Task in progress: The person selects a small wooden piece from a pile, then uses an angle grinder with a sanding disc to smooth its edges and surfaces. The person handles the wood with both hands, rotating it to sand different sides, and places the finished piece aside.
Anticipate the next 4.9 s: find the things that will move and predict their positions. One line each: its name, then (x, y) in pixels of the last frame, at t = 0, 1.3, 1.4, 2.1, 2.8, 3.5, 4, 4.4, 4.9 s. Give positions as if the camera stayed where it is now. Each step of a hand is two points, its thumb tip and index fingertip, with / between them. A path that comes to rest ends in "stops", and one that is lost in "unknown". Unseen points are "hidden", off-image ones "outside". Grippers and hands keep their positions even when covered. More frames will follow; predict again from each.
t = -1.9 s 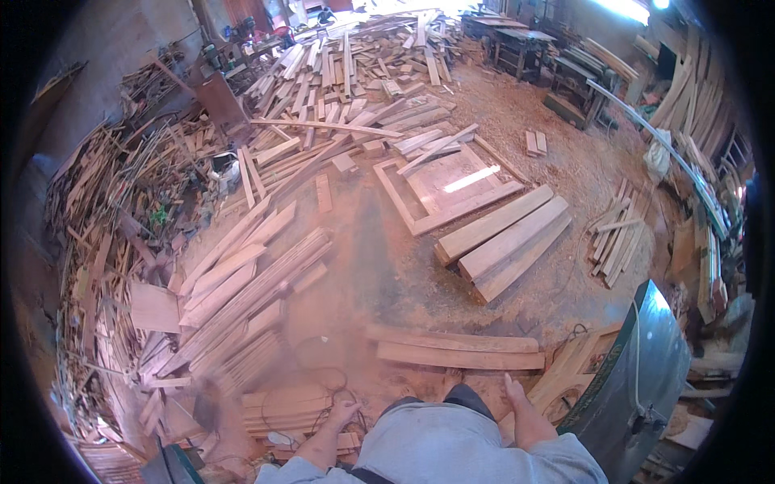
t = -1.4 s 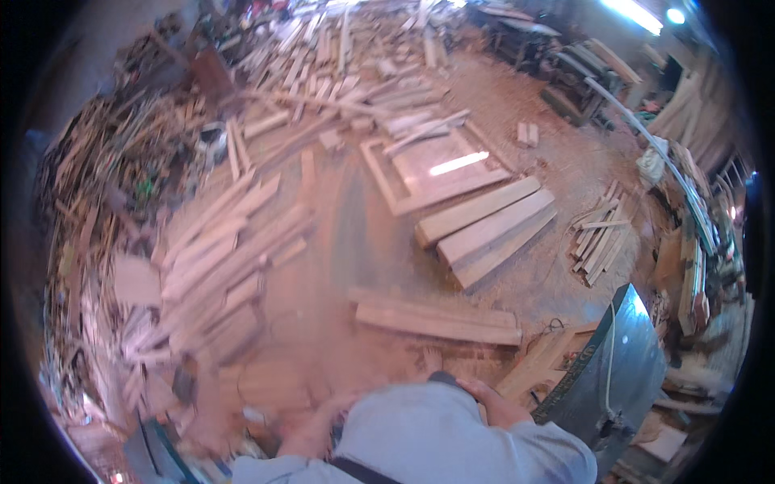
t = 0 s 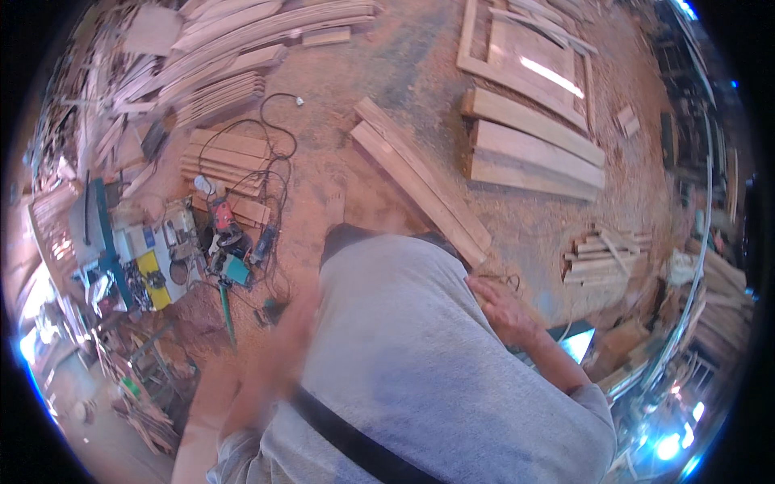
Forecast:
left hand: (321, 314)/(319, 286) (321, 297)/(328, 276) (322, 297)/(329, 276) (326, 292)/(331, 268) (297, 290)/(308, 262) (266, 136)/(277, 119) (301, 146)/(299, 142) (263, 152)/(260, 155) (287, 142)/(287, 145)
right hand: (475, 313)/(476, 297) (466, 329)/(455, 310) (467, 328)/(456, 309) (461, 328)/(466, 313) (440, 323)/(434, 298) (398, 239)/(413, 234) (402, 286)/(401, 293) (413, 214)/(419, 222) (393, 244)/(402, 240)

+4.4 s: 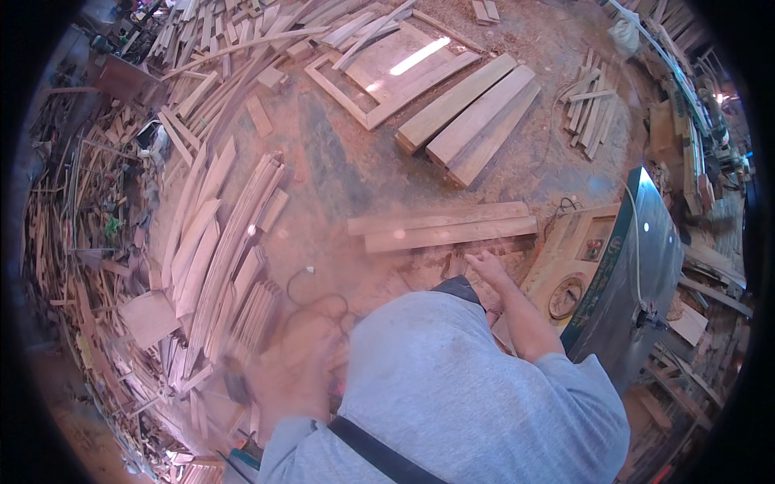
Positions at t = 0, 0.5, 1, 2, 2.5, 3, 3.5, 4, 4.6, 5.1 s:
left hand: (334, 331)/(333, 334) (342, 310)/(343, 311) (343, 320)/(345, 321) (325, 255)/(325, 261) (276, 123)/(279, 130) (241, 67)/(239, 72) (251, 29)/(253, 35) (246, 0)/(248, 4) (220, 3)/(221, 8) outside
right hand: (467, 259)/(475, 257) (478, 289)/(479, 279) (465, 281)/(476, 278) (425, 213)/(431, 211) (334, 55)/(347, 60) (357, 51)/(355, 55) (300, 2)/(304, 6) outside outside outside

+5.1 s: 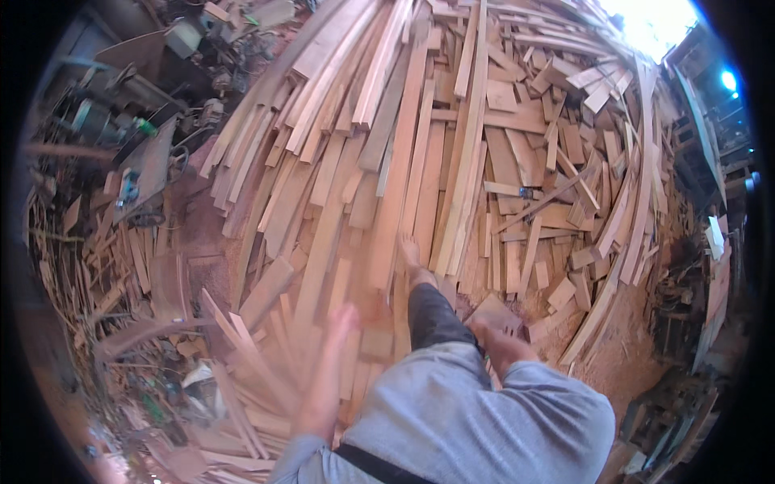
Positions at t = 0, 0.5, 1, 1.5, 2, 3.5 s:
left hand: (355, 301)/(356, 299) (352, 195)/(351, 204) (339, 149)/(337, 160) (356, 56)/(352, 63) (359, 29)/(355, 37) outside
right hand: (458, 314)/(465, 318) (469, 145)/(479, 156) (479, 110)/(485, 120) (463, 75)/(469, 88) outside/(465, 0) outside

